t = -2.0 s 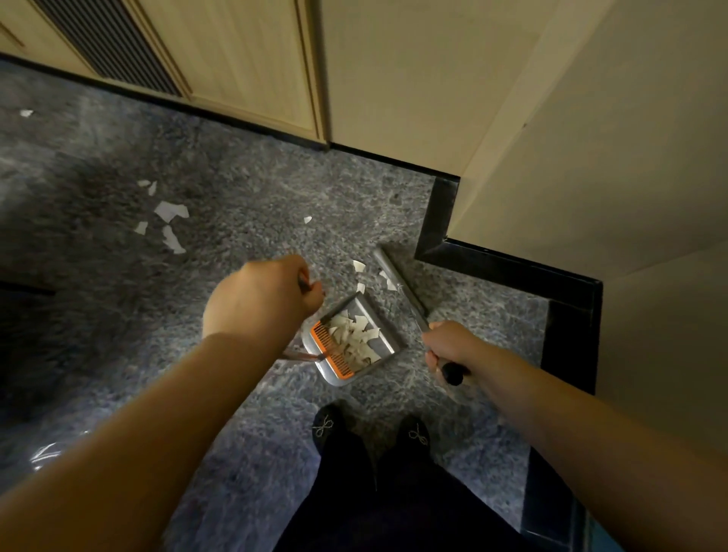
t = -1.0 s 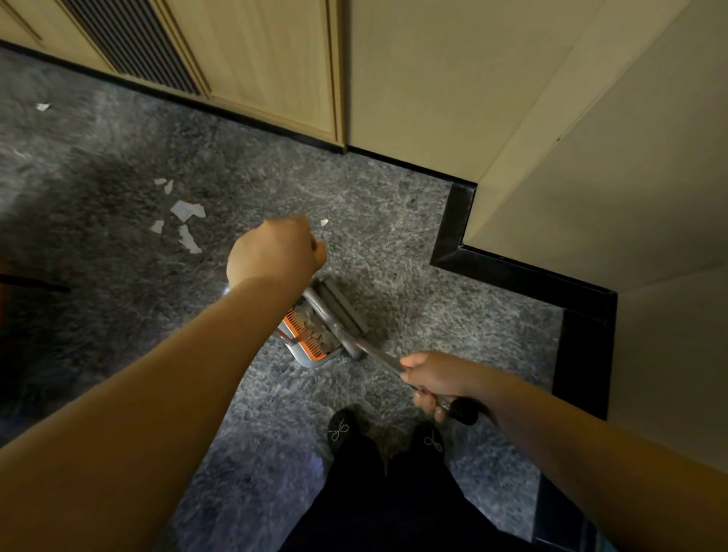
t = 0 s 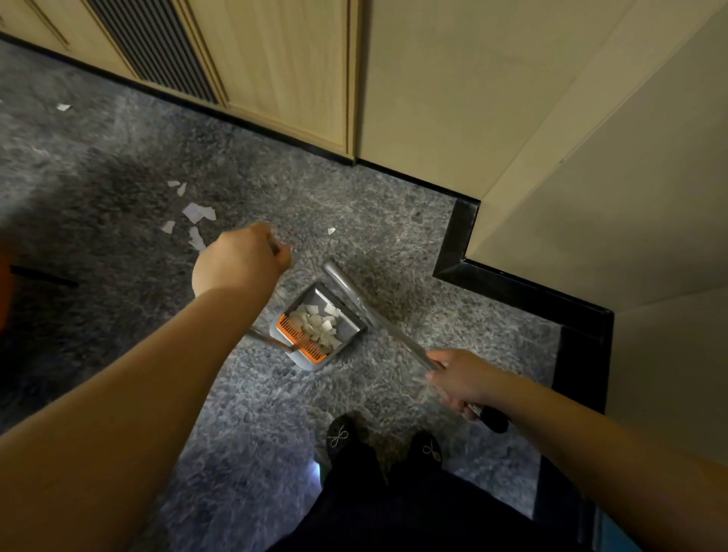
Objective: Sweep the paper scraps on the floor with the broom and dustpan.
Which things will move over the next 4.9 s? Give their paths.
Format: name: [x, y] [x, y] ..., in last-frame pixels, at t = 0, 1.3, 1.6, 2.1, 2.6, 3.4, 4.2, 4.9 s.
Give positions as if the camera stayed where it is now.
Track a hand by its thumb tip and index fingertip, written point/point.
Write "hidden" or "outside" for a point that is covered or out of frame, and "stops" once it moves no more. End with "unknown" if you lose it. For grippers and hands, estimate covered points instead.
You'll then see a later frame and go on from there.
gray broom with metal handle: [381, 321] [342, 174] [325, 192] [304, 171] [217, 143] [131, 82] [112, 136] [88, 172]
gray dustpan with orange comb: [315, 328] [285, 169] [282, 170] [259, 176] [135, 151] [28, 132] [3, 145] outside
pile of white paper scraps: [318, 326] [288, 167] [288, 168] [261, 174] [138, 148] [29, 130] [4, 143] outside
small cluster of white paper scraps: [195, 215] [195, 215] [195, 215] [195, 215] [195, 215] [195, 215] [201, 240] hidden
left hand: [283, 241]/[266, 254] [245, 108]/[232, 122] [242, 112]/[229, 125] [192, 128]/[178, 138] [42, 105]/[31, 122] outside outside outside
right hand: [426, 373]/[426, 351] [381, 183]/[378, 182] [372, 198]/[366, 204] [346, 181]/[340, 178] [259, 150]/[257, 146] [162, 80]/[166, 82] [144, 122]/[146, 130] [125, 160]/[129, 164]

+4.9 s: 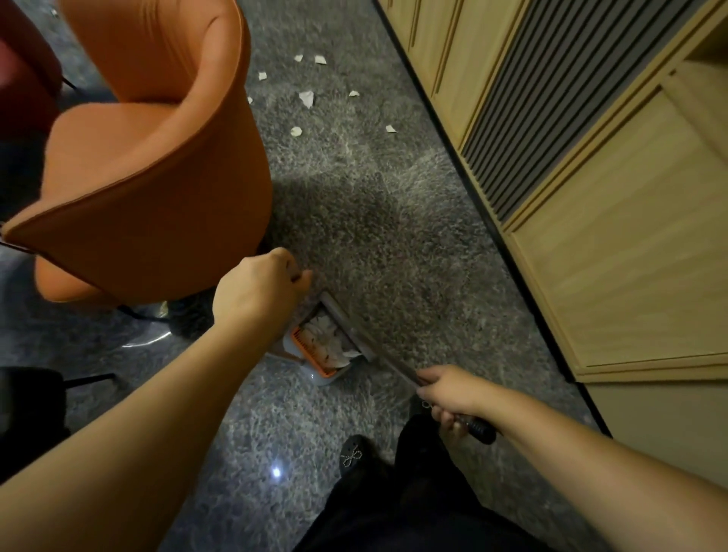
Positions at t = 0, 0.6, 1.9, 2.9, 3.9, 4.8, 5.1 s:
gray broom with metal handle: [381, 352] [392, 241] outside outside outside outside outside
gray dustpan with orange comb: [324, 341] [342, 223] outside outside outside outside outside
pile of white paper scraps: [328, 340] [347, 218] outside outside outside outside outside
left hand: [308, 264]/[288, 272] [298, 161]/[277, 171] outside outside outside outside outside
right hand: [421, 390]/[416, 367] [435, 283]/[428, 268] outside/[388, 1] outside outside outside outside

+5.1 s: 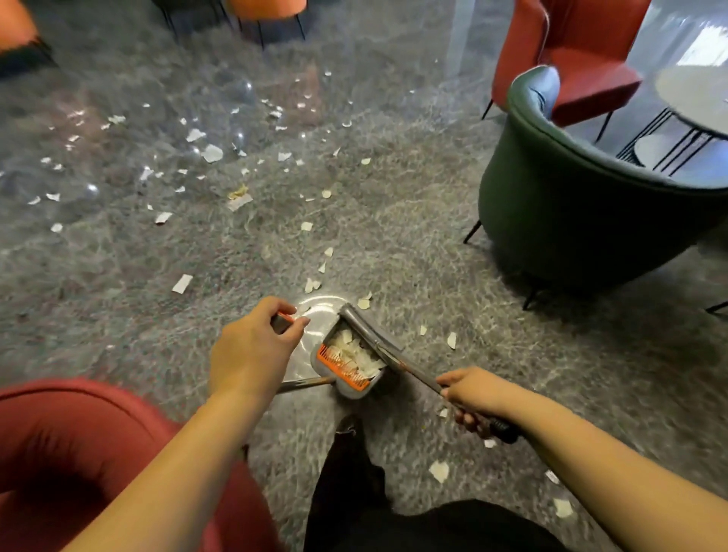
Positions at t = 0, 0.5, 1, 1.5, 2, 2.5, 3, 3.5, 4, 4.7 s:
gray broom with metal handle: [400, 362] [372, 204] [387, 107] [381, 54] [390, 15] outside outside outside outside outside
gray dustpan with orange comb: [350, 357] [334, 173] [361, 75] [360, 19] outside outside outside outside outside outside
pile of white paper scraps: [354, 354] [337, 171] [363, 73] [362, 18] outside outside outside outside outside outside
left hand: [306, 321]/[294, 322] [308, 146]/[299, 147] [335, 55]/[329, 55] [345, 1]/[340, 2] outside outside outside outside outside outside
right hand: [449, 396]/[431, 385] [402, 217]/[393, 217] [408, 113]/[401, 118] [398, 58]/[394, 64] [403, 19]/[401, 25] outside outside outside outside outside

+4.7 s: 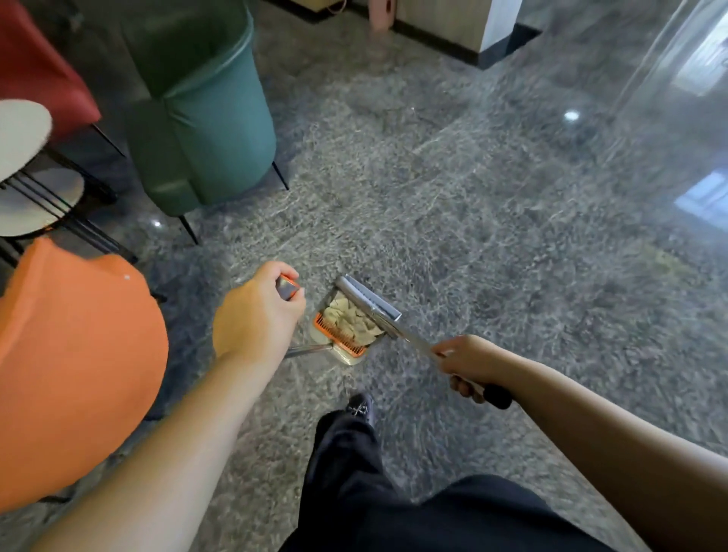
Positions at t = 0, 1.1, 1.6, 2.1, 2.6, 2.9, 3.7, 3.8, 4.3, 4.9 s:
gray broom with metal handle: [395, 328] [408, 59] [403, 10] outside outside outside outside outside outside outside
gray dustpan with orange comb: [349, 323] [385, 30] outside outside outside outside outside outside outside outside
pile of white paper scraps: [350, 320] [385, 29] outside outside outside outside outside outside outside outside
left hand: [299, 293]/[294, 286] [357, 16]/[353, 11] outside outside outside outside outside outside outside outside
right hand: [451, 371]/[433, 371] [435, 72]/[426, 79] [422, 19]/[415, 26] outside outside outside outside outside outside outside

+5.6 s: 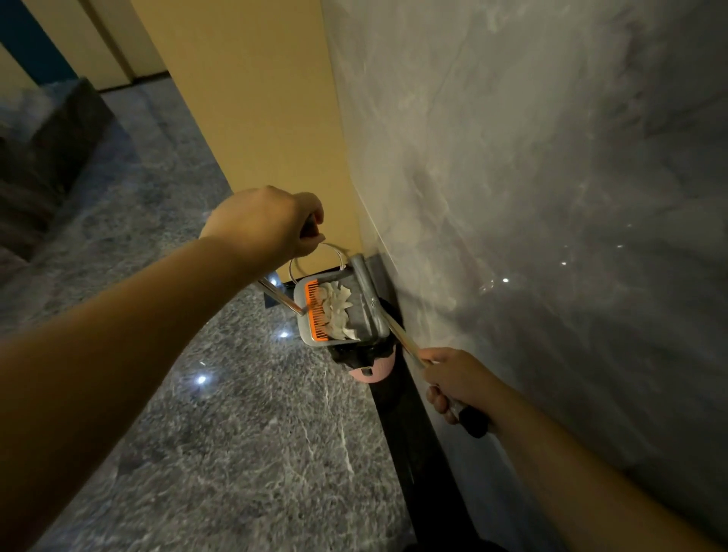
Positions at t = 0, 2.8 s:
gray broom with metal handle: [389, 322] [413, 339]
gray dustpan with orange comb: [334, 308] [374, 321]
pile of white paper scraps: [338, 310] [385, 328]
left hand: [320, 231]/[315, 210] [398, 268]/[390, 253]
right hand: [422, 366]/[411, 359] [429, 397]/[426, 380]

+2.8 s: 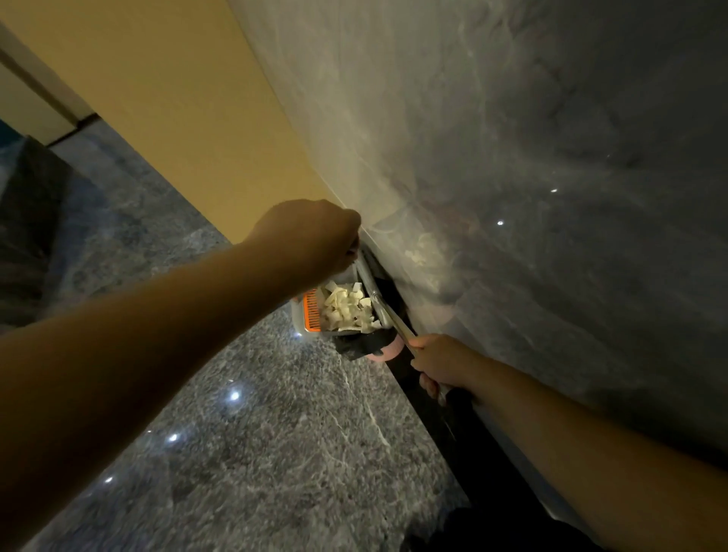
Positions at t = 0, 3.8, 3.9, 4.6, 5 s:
gray broom with metal handle: [387, 311] [366, 326] [362, 329] [351, 366] [294, 418]
gray dustpan with orange comb: [336, 305] hidden [294, 357] [283, 467] outside
pile of white paper scraps: [348, 308] hidden hidden hidden [365, 320]
right hand: [414, 361]/[407, 346] [406, 379]/[391, 371] [406, 379]/[395, 378] [396, 417]/[380, 401] [357, 465]/[341, 432]

